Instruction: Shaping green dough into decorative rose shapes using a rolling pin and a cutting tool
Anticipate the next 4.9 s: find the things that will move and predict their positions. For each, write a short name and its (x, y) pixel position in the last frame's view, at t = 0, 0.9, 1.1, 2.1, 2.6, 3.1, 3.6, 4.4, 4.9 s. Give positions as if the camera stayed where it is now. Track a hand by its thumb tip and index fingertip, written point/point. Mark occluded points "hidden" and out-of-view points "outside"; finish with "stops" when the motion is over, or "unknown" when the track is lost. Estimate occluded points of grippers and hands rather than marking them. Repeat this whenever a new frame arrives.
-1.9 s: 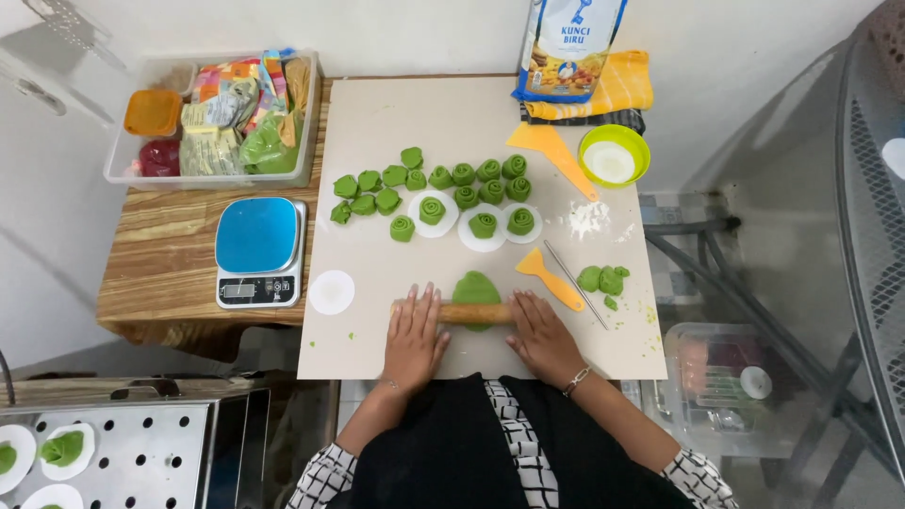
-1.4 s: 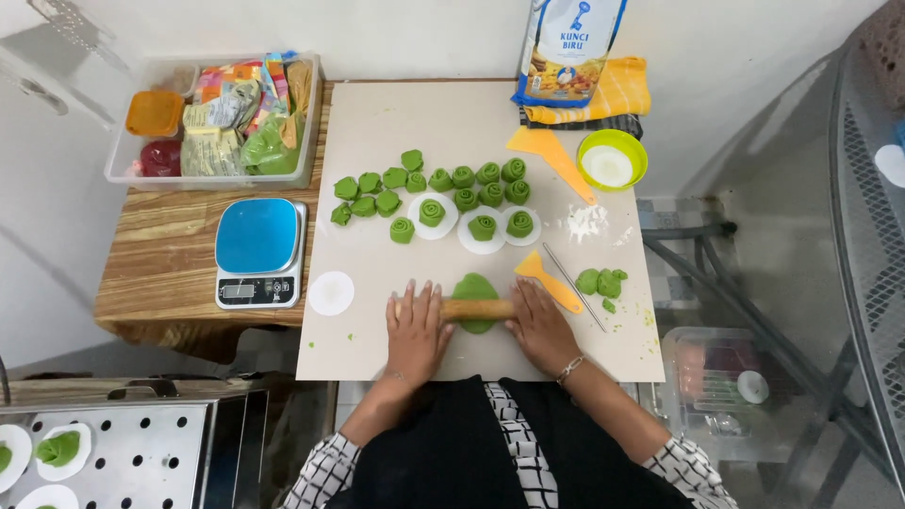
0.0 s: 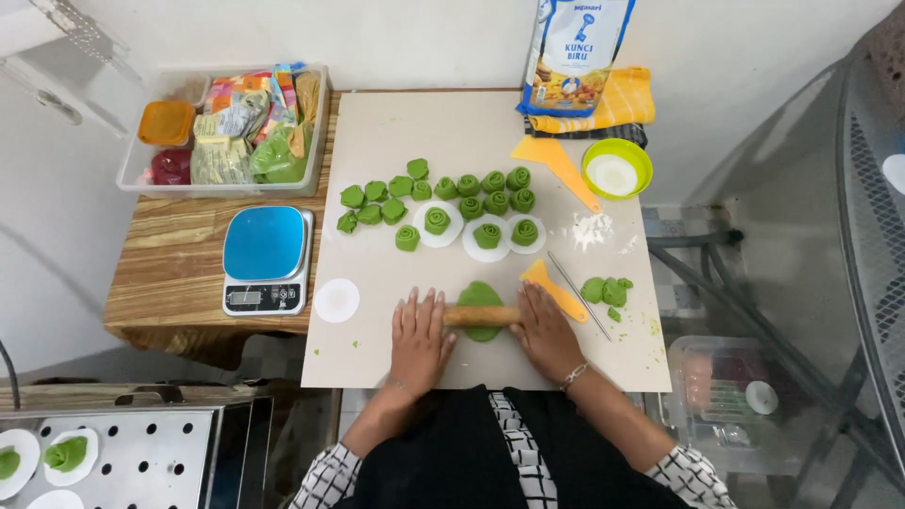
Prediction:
wooden rolling pin: (478, 315) (479, 317) (476, 302) (476, 308) (472, 295) (472, 318) (472, 318) (473, 328) (474, 312)
left hand: (455, 335)/(442, 296) (456, 344)/(441, 303) (455, 310)/(439, 277) (451, 297)/(436, 268) (446, 277)/(424, 249) (448, 327)/(432, 292) (450, 329)/(436, 291) (452, 354)/(439, 313) (453, 323)/(436, 289)
right hand: (511, 325)/(517, 292) (511, 331)/(519, 297) (509, 294)/(518, 264) (504, 303)/(507, 274) (496, 267)/(506, 234) (504, 320)/(508, 289) (505, 326)/(506, 292) (510, 363)/(509, 321) (509, 312)/(513, 277)

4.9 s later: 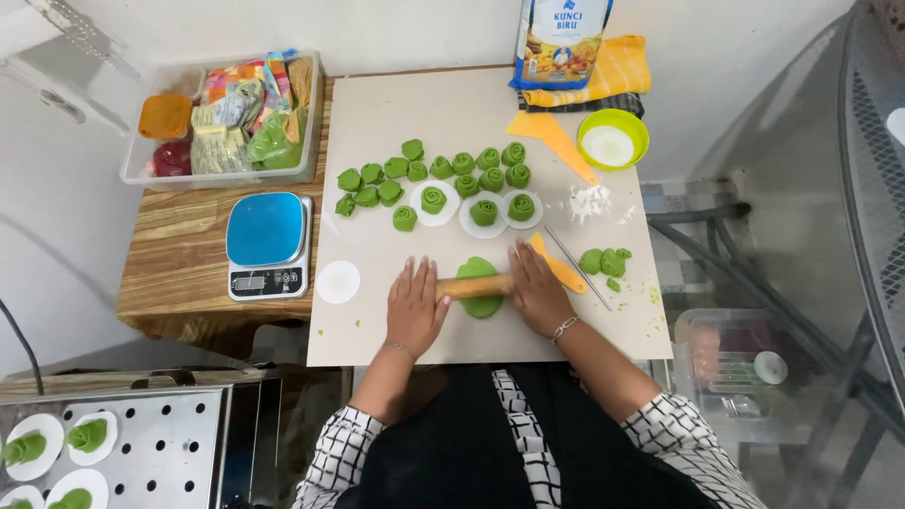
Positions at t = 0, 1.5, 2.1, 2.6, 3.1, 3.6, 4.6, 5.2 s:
left hand: (451, 298)/(433, 266) (451, 300)/(434, 270) (449, 277)/(435, 252) (450, 301)/(438, 270) (453, 328)/(442, 292) (449, 299)/(440, 282) (443, 253)/(422, 227) (438, 240)/(415, 217)
right hand: (507, 286)/(510, 251) (504, 289)/(510, 257) (502, 258)/(512, 228) (509, 289)/(517, 258) (515, 320)/(517, 286) (507, 276)/(512, 254) (499, 243)/(506, 211) (492, 225)/(504, 189)

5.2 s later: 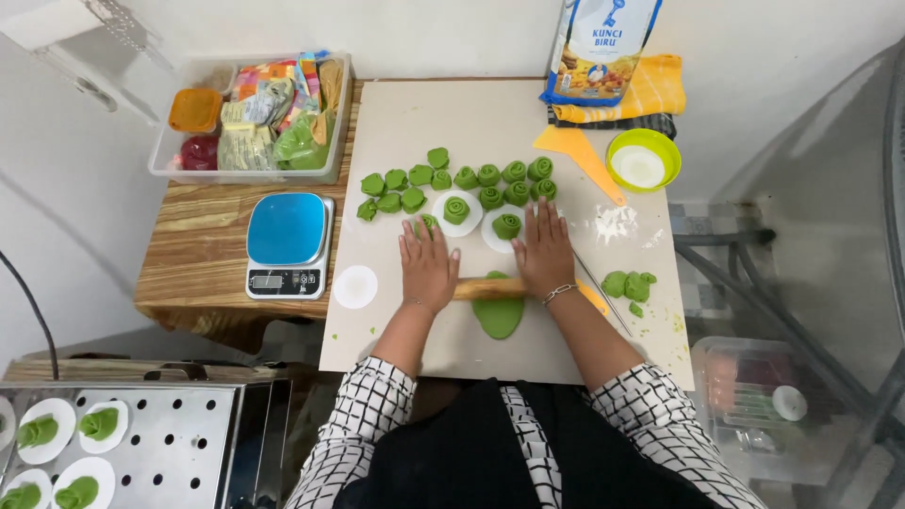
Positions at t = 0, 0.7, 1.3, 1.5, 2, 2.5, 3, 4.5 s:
wooden rolling pin: (488, 288) (487, 291) (484, 321) (489, 299) (487, 329) (488, 311) (490, 287) (489, 277)
left hand: (458, 253)/(436, 228) (462, 260)/(440, 233) (460, 332)/(450, 291) (462, 281)/(443, 252) (467, 348)/(450, 306) (463, 308)/(448, 276) (466, 264)/(443, 234) (464, 251)/(438, 225)
right hand: (514, 241)/(528, 205) (509, 254)/(524, 219) (511, 331)/(518, 294) (516, 271)/(531, 239) (520, 348)/(521, 310) (522, 301)/(526, 269) (527, 255)/(540, 224) (519, 241)/(534, 209)

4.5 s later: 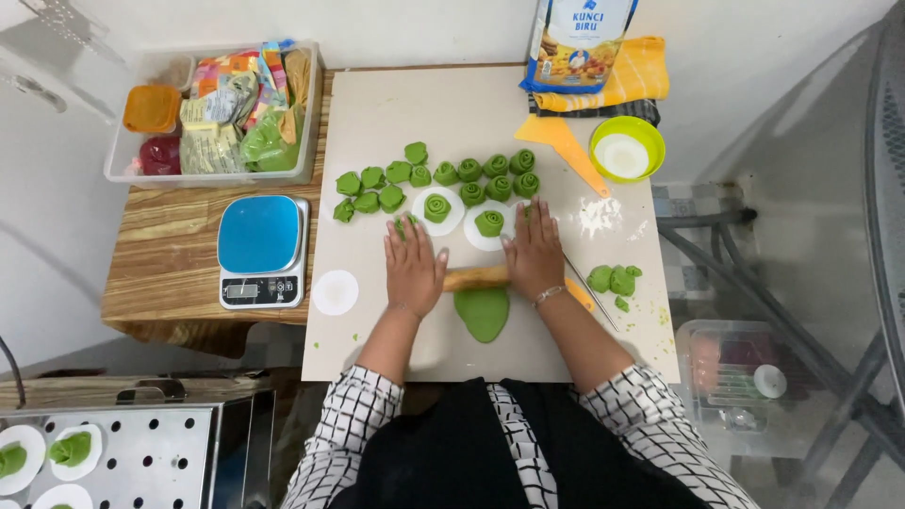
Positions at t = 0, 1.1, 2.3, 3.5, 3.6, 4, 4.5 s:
wooden rolling pin: (475, 279) (474, 293) (477, 299) (475, 331) (476, 322) (476, 312) (474, 302)
left hand: (448, 253)/(421, 226) (449, 292)/(427, 261) (450, 273)/(441, 250) (451, 340)/(435, 301) (451, 316)/(435, 284) (449, 301)/(433, 272) (446, 278)/(424, 247)
right hand: (504, 240)/(520, 206) (505, 278)/(511, 244) (498, 268)/(504, 238) (506, 344)/(510, 306) (503, 324)/(509, 287) (505, 304)/(509, 271) (506, 272)/(519, 240)

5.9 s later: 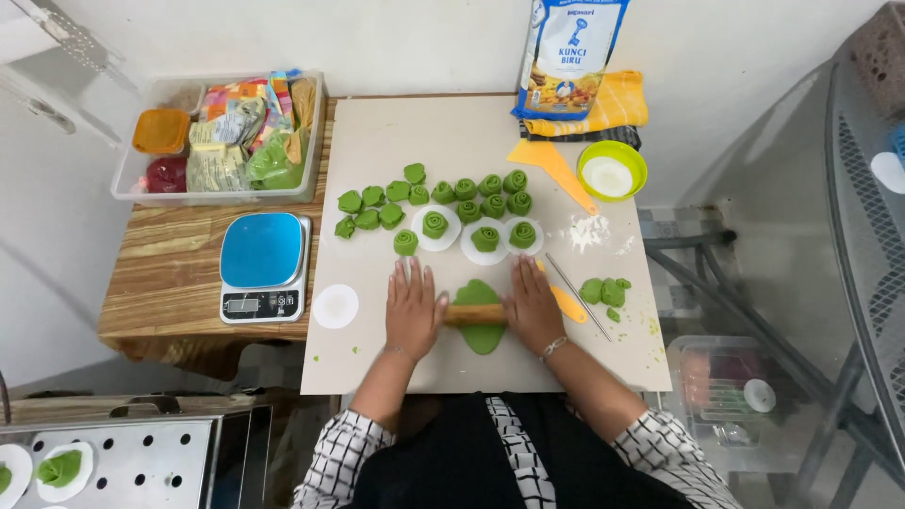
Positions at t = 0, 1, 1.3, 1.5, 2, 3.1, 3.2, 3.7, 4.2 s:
wooden rolling pin: (472, 314) (473, 316) (469, 333) (471, 312) (469, 334) (468, 305) (469, 312) (468, 310) (463, 338)
left hand: (447, 297)/(428, 270) (448, 303)/(434, 273) (448, 346)/(436, 307) (447, 302)/(432, 273) (448, 349)/(434, 310) (442, 289)/(425, 261) (443, 305)/(429, 275) (442, 308)/(429, 280) (440, 362)/(430, 323)
right hand: (503, 295)/(513, 263) (501, 302)/(505, 272) (498, 345)/(502, 310) (498, 290)/(504, 260) (500, 344)/(505, 310) (495, 279)/(505, 246) (495, 295)/(502, 263) (500, 293)/(505, 264) (500, 360)/(500, 323)

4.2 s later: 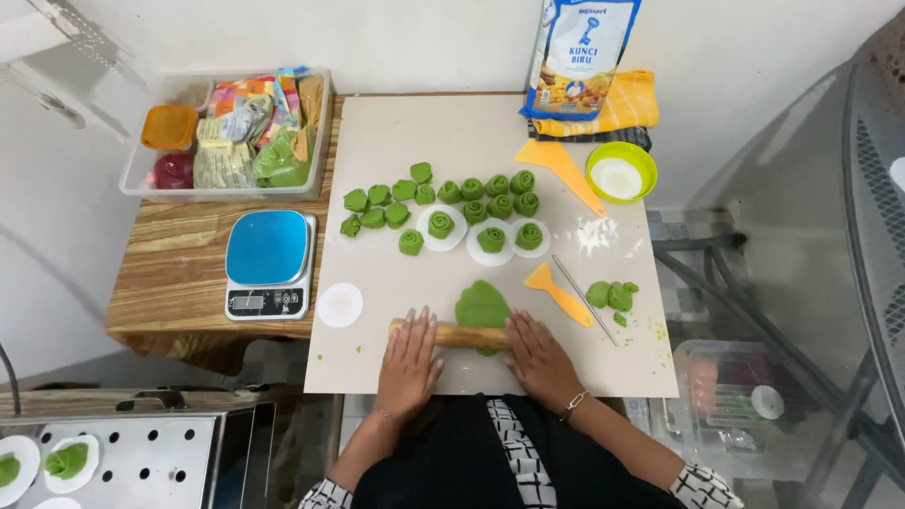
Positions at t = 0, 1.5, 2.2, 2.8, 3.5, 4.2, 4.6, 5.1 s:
wooden rolling pin: (467, 336) (468, 316) (466, 311) (464, 306) (463, 305) (469, 308) (466, 324) (466, 337)
left hand: (443, 360)/(434, 321) (446, 333)/(428, 297) (444, 330)/(428, 294) (441, 324)/(425, 291) (438, 323)/(426, 287) (442, 295)/(432, 271) (443, 334)/(439, 300) (440, 360)/(438, 323)
right hand: (504, 359)/(505, 322) (507, 309)/(512, 278) (505, 298)/(511, 267) (499, 289)/(506, 257) (495, 293)/(500, 261) (496, 303)/(499, 273) (504, 351)/(501, 313) (511, 383)/(506, 342)

